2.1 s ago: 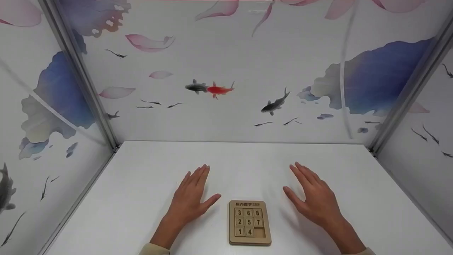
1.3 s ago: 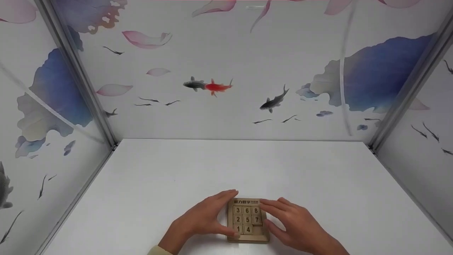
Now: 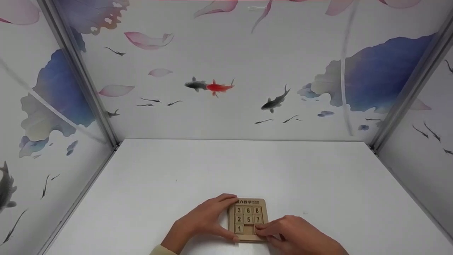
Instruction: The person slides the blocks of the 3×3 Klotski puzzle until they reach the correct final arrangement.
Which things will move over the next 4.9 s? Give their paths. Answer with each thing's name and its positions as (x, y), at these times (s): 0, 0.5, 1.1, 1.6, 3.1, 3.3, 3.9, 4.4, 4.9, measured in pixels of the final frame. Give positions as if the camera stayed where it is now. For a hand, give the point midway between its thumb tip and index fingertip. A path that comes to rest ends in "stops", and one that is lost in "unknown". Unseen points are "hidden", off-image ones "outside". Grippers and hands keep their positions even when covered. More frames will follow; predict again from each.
wooden tile number 1: (239, 229) (239, 229) (240, 229) (241, 229) (248, 229) stops
wooden tile number 2: (239, 219) (239, 219) (239, 219) (239, 219) (239, 219) (239, 219) (239, 220) (239, 225) (239, 229)
right hand: (263, 237) (259, 235) (248, 237) (249, 237) (254, 234) (251, 230) (248, 227) (249, 232) (249, 233)

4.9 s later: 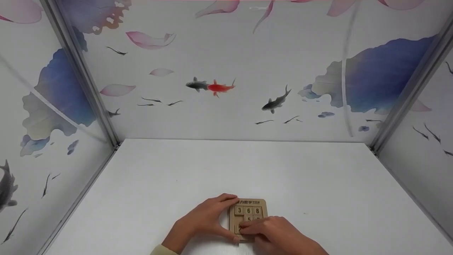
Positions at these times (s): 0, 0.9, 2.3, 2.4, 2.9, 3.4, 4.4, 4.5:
wooden tile number 3: (239, 210) (240, 211) (240, 220) stops
right hand: (250, 233) (246, 221) (247, 228) (247, 229) (254, 219) (252, 220) (248, 220) (248, 219)

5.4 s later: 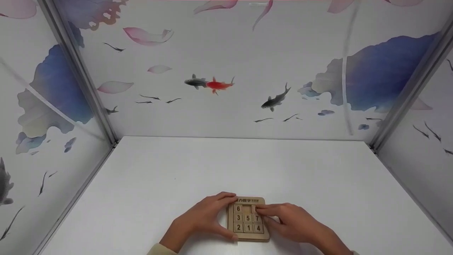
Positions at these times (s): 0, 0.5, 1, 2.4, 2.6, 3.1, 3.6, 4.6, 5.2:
wooden tile number 8: (256, 209) (253, 209) (247, 209) stops
wooden tile number 7: (258, 218) hidden hidden (257, 218) (257, 217) (256, 211) stops
right hand: (261, 215) (256, 216) (252, 217) (263, 226) (262, 225) (260, 219) (260, 219) (264, 232) (262, 229)

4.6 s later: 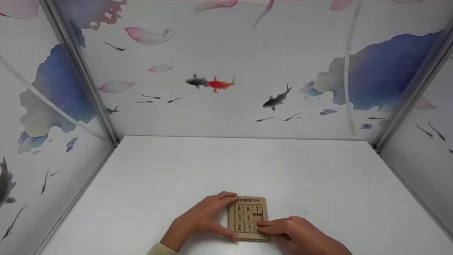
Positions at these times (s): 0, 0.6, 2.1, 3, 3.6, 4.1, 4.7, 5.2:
wooden tile number 4: (259, 227) (259, 223) (258, 218) stops
wooden tile number 1: (249, 227) (249, 227) (251, 228) (258, 228) hidden hidden hidden hidden
wooden tile number 2: (239, 227) (239, 227) (239, 227) (239, 227) (239, 227) (240, 227) (243, 228) (249, 228)
right hand: (266, 232) (263, 229) (257, 236) (265, 236) (258, 233) (249, 237) (251, 236) (256, 234)

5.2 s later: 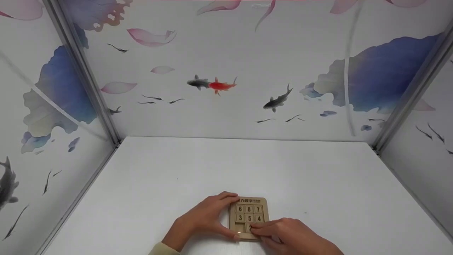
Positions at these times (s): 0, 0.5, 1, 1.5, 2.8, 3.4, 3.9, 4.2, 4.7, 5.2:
wooden tile number 3: (240, 218) (240, 218) (240, 218) (241, 218) (241, 227) stops
right hand: (257, 235) (256, 233) (249, 228) (248, 230) (248, 237) (247, 235) (249, 220) (247, 219) stops

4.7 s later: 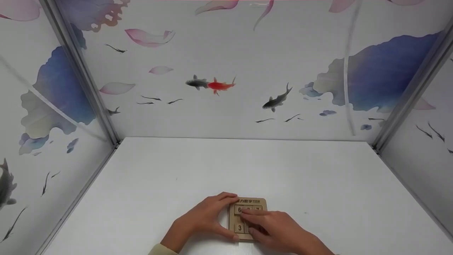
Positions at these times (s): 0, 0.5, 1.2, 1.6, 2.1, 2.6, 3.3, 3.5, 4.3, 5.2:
wooden tile number 8: (248, 208) (248, 208) (248, 208) (248, 208) (248, 208) (248, 210) (246, 210) (243, 210) (239, 209) (239, 210)
right hand: (247, 221) (244, 222) (246, 228) (246, 231) (249, 228) (255, 219) (251, 220) (248, 220) (246, 220) (259, 216)

